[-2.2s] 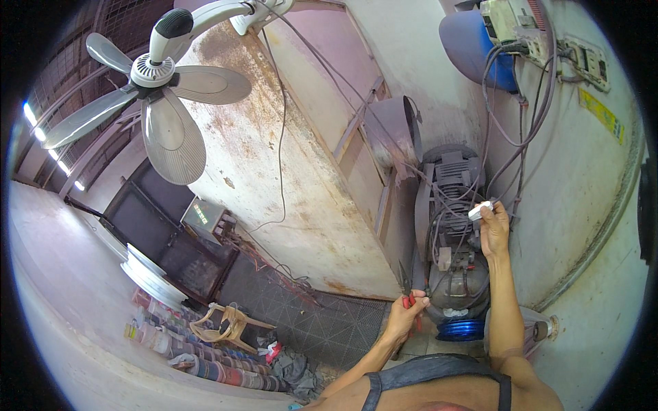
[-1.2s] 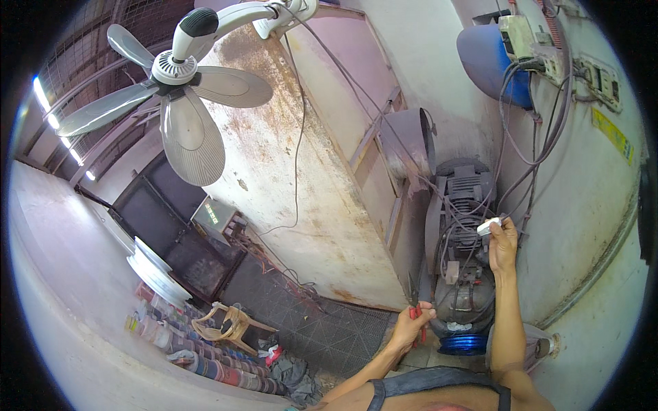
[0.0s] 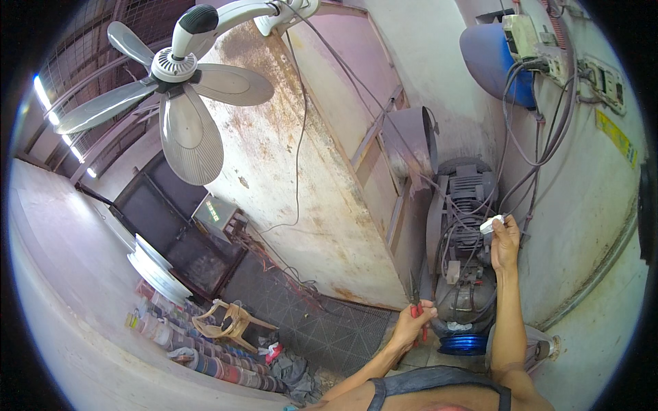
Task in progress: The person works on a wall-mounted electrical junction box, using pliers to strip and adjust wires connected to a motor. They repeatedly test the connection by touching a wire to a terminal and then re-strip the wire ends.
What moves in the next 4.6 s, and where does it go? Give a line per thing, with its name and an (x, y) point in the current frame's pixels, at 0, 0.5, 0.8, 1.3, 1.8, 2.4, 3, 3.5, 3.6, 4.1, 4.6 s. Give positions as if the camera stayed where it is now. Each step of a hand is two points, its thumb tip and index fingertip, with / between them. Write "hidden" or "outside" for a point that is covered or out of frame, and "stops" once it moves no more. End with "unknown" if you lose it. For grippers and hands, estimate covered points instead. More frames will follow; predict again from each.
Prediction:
right hand: (495, 220)/(499, 220) (496, 220)/(500, 221) (497, 220)/(500, 220) (491, 226)/(495, 217) (482, 230)/(486, 224) (487, 231)/(498, 213) (537, 201)/(533, 193) (555, 120)/(553, 115) (553, 120)/(551, 116) (557, 121)/(555, 116) (546, 146)/(546, 141)

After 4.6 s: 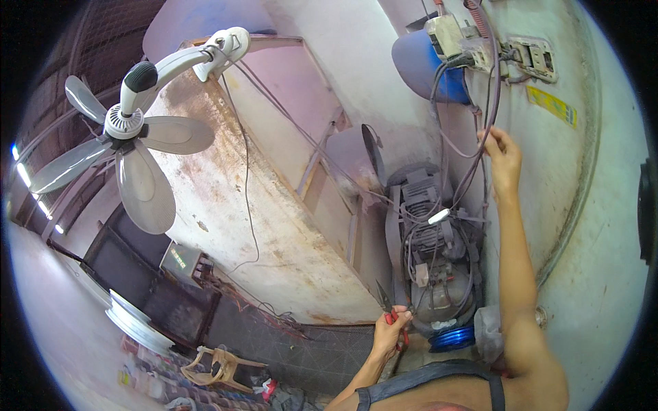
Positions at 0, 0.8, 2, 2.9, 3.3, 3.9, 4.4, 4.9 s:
red-handled needle-nose pliers: (389, 310) (388, 311) (390, 310) (388, 312) (390, 312) (391, 313) (389, 314) (427, 275)
gray two-prong power plug: (510, 55) (510, 55) (508, 55) (521, 59) (527, 58) stops
left hand: (408, 313)/(405, 310) (408, 314)/(403, 310) (410, 315)/(405, 311) (408, 315)/(404, 312) (410, 316)/(405, 312) (409, 316)/(406, 312) (408, 320)/(405, 316) (439, 277)/(446, 277)
right hand: (484, 135)/(483, 130) (508, 94)/(497, 92) (510, 54)/(503, 52) (526, 59)/(517, 58) (529, 58)/(521, 57) (530, 59)/(522, 58) (536, 58)/(526, 56) (451, 309)/(469, 264)

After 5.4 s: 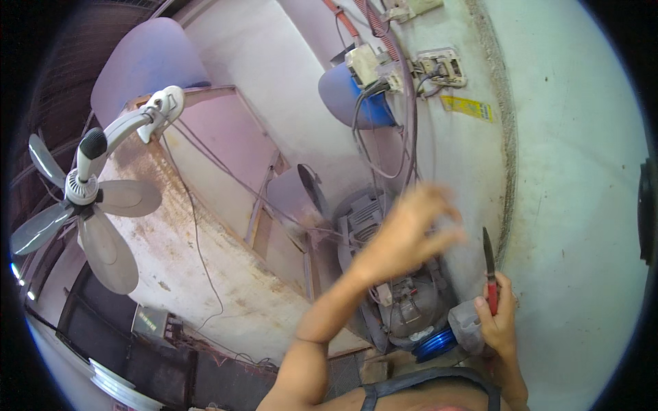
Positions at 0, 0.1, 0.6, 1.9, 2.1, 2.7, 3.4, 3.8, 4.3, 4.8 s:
red-handled needle-nose pliers: (491, 279) (506, 291) (514, 282) (488, 251) (490, 249) (456, 266) (433, 272) (424, 275) (437, 251) (400, 287)
gray two-prong power plug: (436, 70) (436, 70) hidden (426, 106) (438, 176) (426, 223) (401, 253) (401, 259) (366, 282) (373, 283)
left hand: (453, 230)/(448, 209) (432, 142)/(423, 126) (439, 71)/(431, 63) (414, 116)/(414, 118) (421, 181)/(420, 164) (411, 241)/(410, 222) (391, 268)/(389, 257) (393, 274)/(391, 261) (362, 292)/(357, 285) (366, 300)/(359, 291)
right hand: (480, 300)/(490, 278) (492, 300)/(503, 281) (505, 288)/(511, 275) (481, 264)/(480, 251) (485, 262)/(485, 246) (452, 284)/(454, 276) (434, 285)/(440, 286) (425, 288)/(434, 288) (432, 266)/(431, 277) (405, 304)/(416, 307)

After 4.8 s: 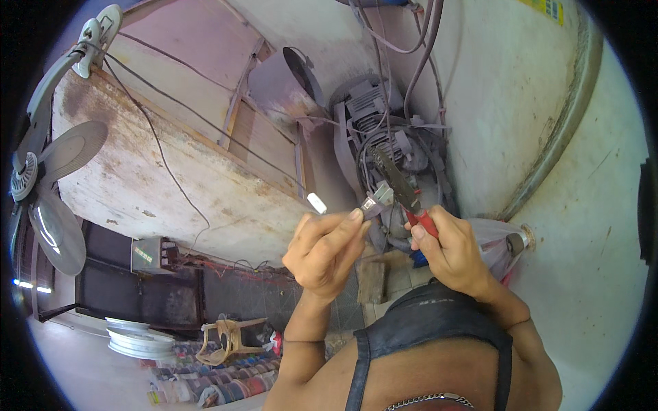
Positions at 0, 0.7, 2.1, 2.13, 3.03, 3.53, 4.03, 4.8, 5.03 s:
red-handled needle-nose pliers: (410, 204) (442, 160) (402, 216) (403, 215) (403, 178) (398, 213) (396, 216) stops
gray two-prong power plug: (375, 202) (326, 230) (362, 220) (364, 219) (357, 225) (358, 222) (358, 217) (350, 218) (350, 220)
left hand: (365, 223)/(355, 215) (323, 244)/(312, 244) (342, 226)/(343, 219) (347, 226)/(346, 217) (352, 236)/(345, 237) (360, 236)/(342, 236) (360, 232)/(342, 233) (351, 232)/(335, 234) (352, 234)/(336, 236)
right hand: (415, 229)/(428, 234) (433, 187)/(430, 197) (403, 233)/(419, 224) (403, 232)/(419, 223) (395, 205)/(394, 206) (398, 238)/(406, 225) (397, 238)/(410, 232) (399, 237)/(412, 232) (403, 236)/(414, 231)

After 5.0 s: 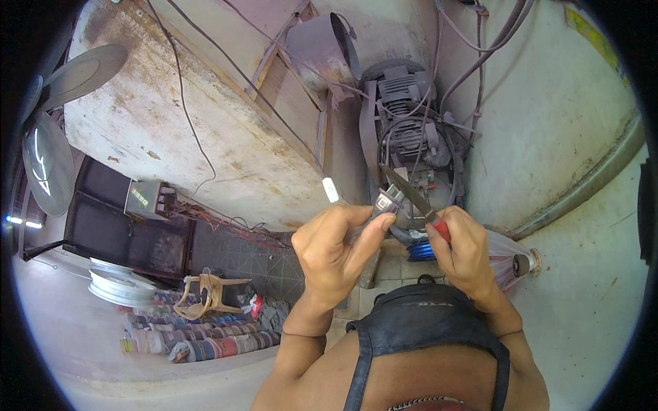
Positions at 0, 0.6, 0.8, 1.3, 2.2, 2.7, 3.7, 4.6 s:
red-handled needle-nose pliers: (426, 212) (424, 215) (433, 211) (424, 213) (423, 213) (411, 207) (485, 194) (514, 195)
gray two-prong power plug: (387, 202) (381, 206) (375, 208) (377, 208) (376, 211) (371, 197) hidden hidden
left hand: (385, 218)/(368, 216) (379, 221)/(363, 220) (377, 223)/(359, 222) (377, 224)/(359, 221) (379, 224)/(361, 224) (371, 218)/(356, 219) unknown
right hand: (429, 231)/(442, 228) (429, 235)/(440, 231) (431, 232)/(442, 230) (428, 231)/(440, 230) (426, 236)/(439, 234) (422, 221)/(433, 225) (480, 204)/(479, 213) (508, 204)/(502, 204)

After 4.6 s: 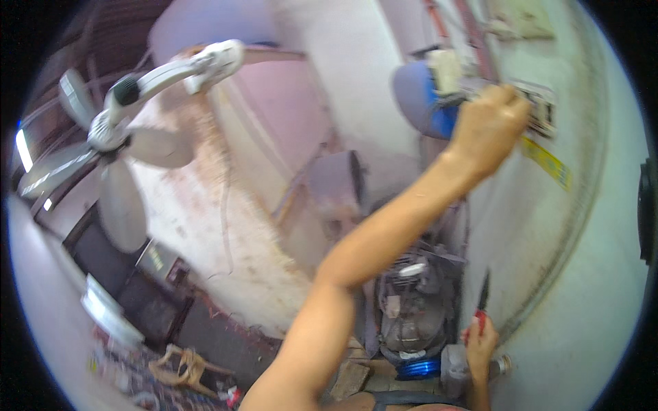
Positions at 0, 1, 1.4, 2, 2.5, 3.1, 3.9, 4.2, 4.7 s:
left hand: (516, 118)/(513, 116) (513, 120)/(507, 112) (496, 110)/(491, 106) (505, 110)/(496, 103) (504, 109)/(496, 102) (409, 273)/(404, 251) (409, 276)/(411, 262) stops

